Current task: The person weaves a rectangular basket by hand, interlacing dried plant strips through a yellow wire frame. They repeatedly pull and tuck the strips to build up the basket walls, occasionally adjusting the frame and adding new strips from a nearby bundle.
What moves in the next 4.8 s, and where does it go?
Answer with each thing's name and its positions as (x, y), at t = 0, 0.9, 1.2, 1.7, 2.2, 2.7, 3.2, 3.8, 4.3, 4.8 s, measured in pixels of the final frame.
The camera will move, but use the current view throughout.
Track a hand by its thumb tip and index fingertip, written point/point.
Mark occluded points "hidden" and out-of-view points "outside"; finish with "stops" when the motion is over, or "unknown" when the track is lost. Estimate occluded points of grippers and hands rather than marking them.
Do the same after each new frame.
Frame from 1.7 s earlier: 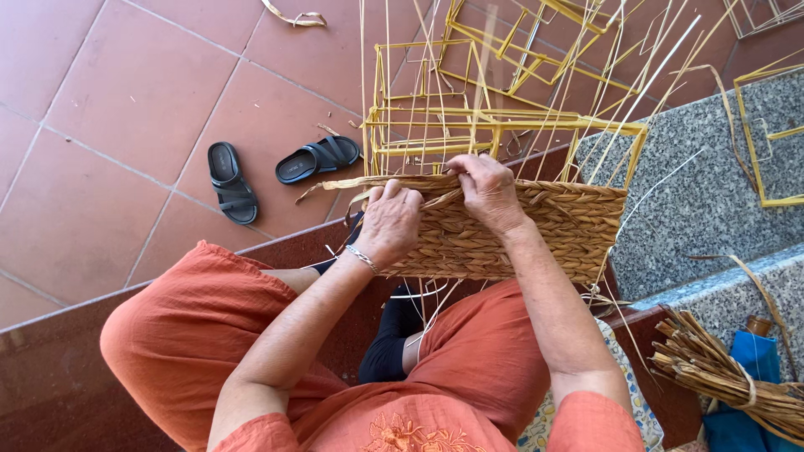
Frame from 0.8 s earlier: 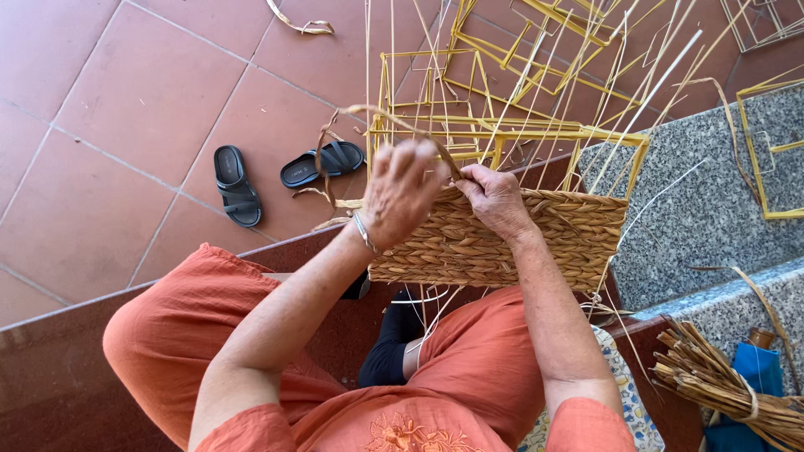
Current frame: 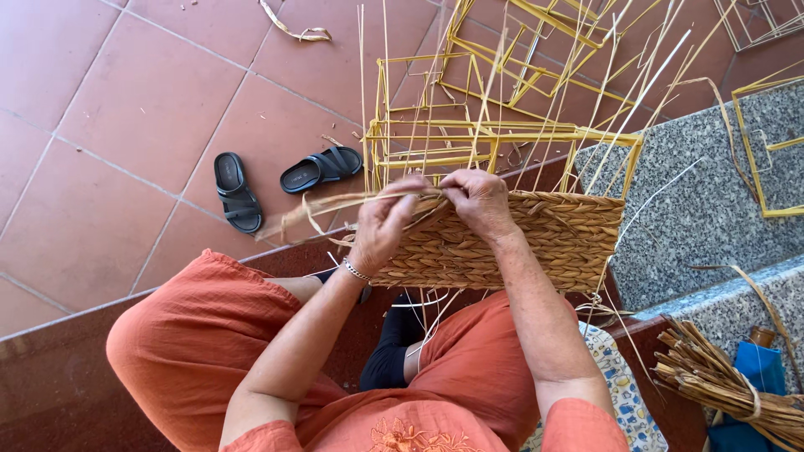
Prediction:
dried plant weaving strips: (364, 198) (385, 196) (376, 184) (407, 146) (361, 189) (397, 207) (368, 200) (354, 179) (391, 155) (374, 193)
left hand: (408, 198)/(422, 186) (403, 229)/(397, 219) (395, 179)/(396, 176) (427, 165)/(431, 150) (381, 175)/(407, 179) (387, 197)/(379, 193) (400, 218)/(387, 200) (378, 178)/(375, 167) (422, 172)/(420, 157) (375, 197)/(402, 198)
right hand: (443, 189)/(442, 183) (438, 177)/(431, 168) (440, 193)/(434, 184) (442, 187)/(436, 176) (434, 178)/(432, 175) (420, 183)/(428, 181) (427, 174)/(441, 157) (420, 190)/(421, 186) (428, 192)/(428, 180) (423, 188)/(421, 175)

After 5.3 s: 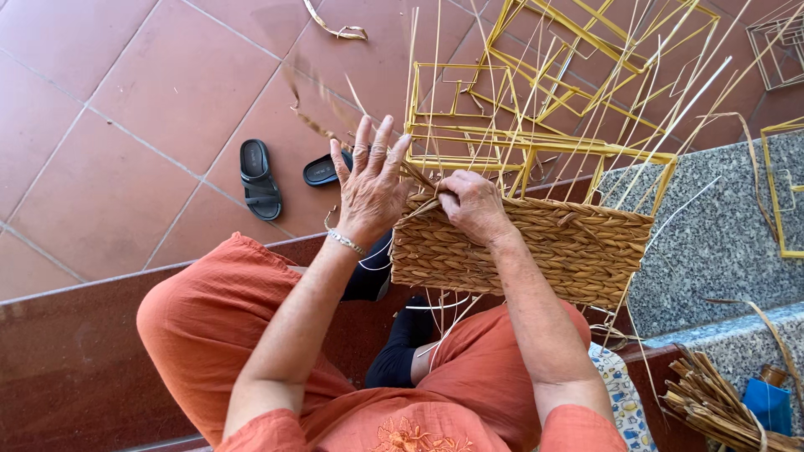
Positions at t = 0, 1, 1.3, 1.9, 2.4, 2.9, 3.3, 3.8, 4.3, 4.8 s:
dried plant weaving strips: (383, 157) (408, 197) (407, 194) (396, 194) (375, 115) (373, 149) (390, 186) (384, 192) (366, 180) (427, 140)
left hand: (408, 188)/(404, 145) (414, 197)/(395, 193) (412, 192)/(397, 187) (405, 223)/(400, 208) (410, 185)/(419, 171) (384, 157)/(401, 165) (401, 180)/(398, 157) (400, 194)/(390, 190) (385, 182)/(384, 179) (426, 156)/(412, 154)
right hand: (438, 192)/(439, 189) (440, 194)/(440, 189) (446, 200)/(445, 196) (440, 178)/(432, 175) (439, 185)/(437, 177) (441, 183)/(437, 176) (429, 188)/(427, 184) (434, 175)/(441, 166) (419, 195)/(417, 181) (432, 176)/(431, 171)

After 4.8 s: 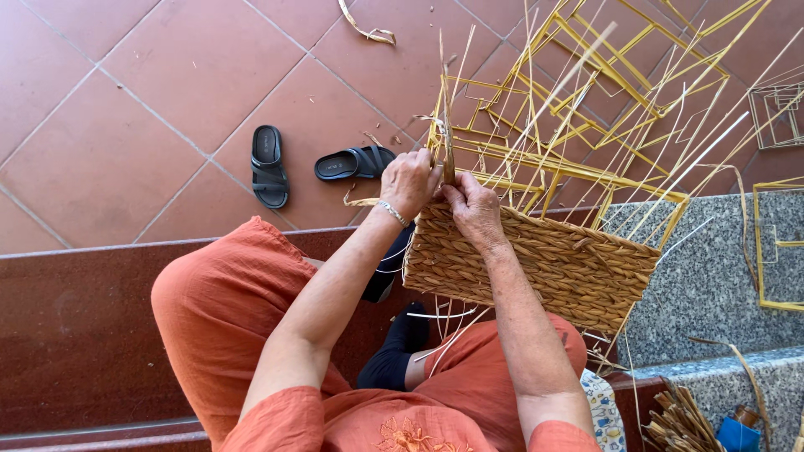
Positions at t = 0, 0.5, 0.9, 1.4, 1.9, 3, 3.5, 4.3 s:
dried plant weaving strips: (446, 151) (426, 153) (444, 149) (444, 154) (410, 159) (395, 206) (348, 201) (429, 180)
left hand: (443, 165)/(429, 162) (403, 183)/(391, 196) (436, 175)/(438, 169) (427, 163)/(433, 149) (399, 152)/(392, 141) (415, 215)/(409, 214) (428, 192)/(426, 187) (431, 173)/(429, 171)

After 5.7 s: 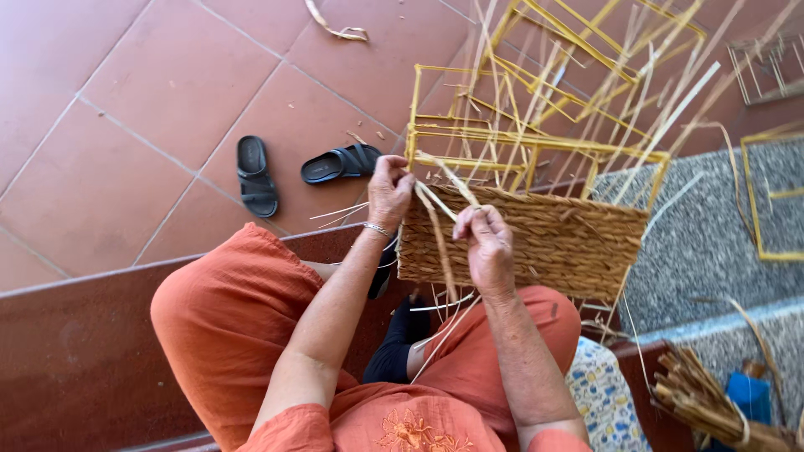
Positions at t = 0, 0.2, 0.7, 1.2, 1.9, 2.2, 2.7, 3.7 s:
woven basket on yellow wire frame: (528, 216) (508, 213) (464, 190) (462, 185) (475, 198) (516, 217) (529, 217) (529, 216)
dried plant weaving strips: (440, 205) (443, 209) (384, 200) (385, 196) (398, 206) (427, 206) (402, 220) (443, 184)
long brown dried plant strip: hidden hidden hidden (743, 436) (740, 437) (706, 390) (555, 231) (564, 229)
left hand: (411, 170)/(403, 158) (397, 172)/(392, 158) (361, 158)/(357, 144) (360, 149)/(356, 135) (369, 171)/(374, 151) (392, 194)/(405, 173) (408, 199)/(410, 186) (427, 175)/(433, 166)
right hand: (481, 208)/(470, 221) (515, 222)/(504, 220) (628, 315)/(632, 312) (653, 394)/(656, 391) (655, 395)/(658, 388) (635, 313)/(634, 303) (438, 180)/(447, 180) (443, 197)/(449, 173)

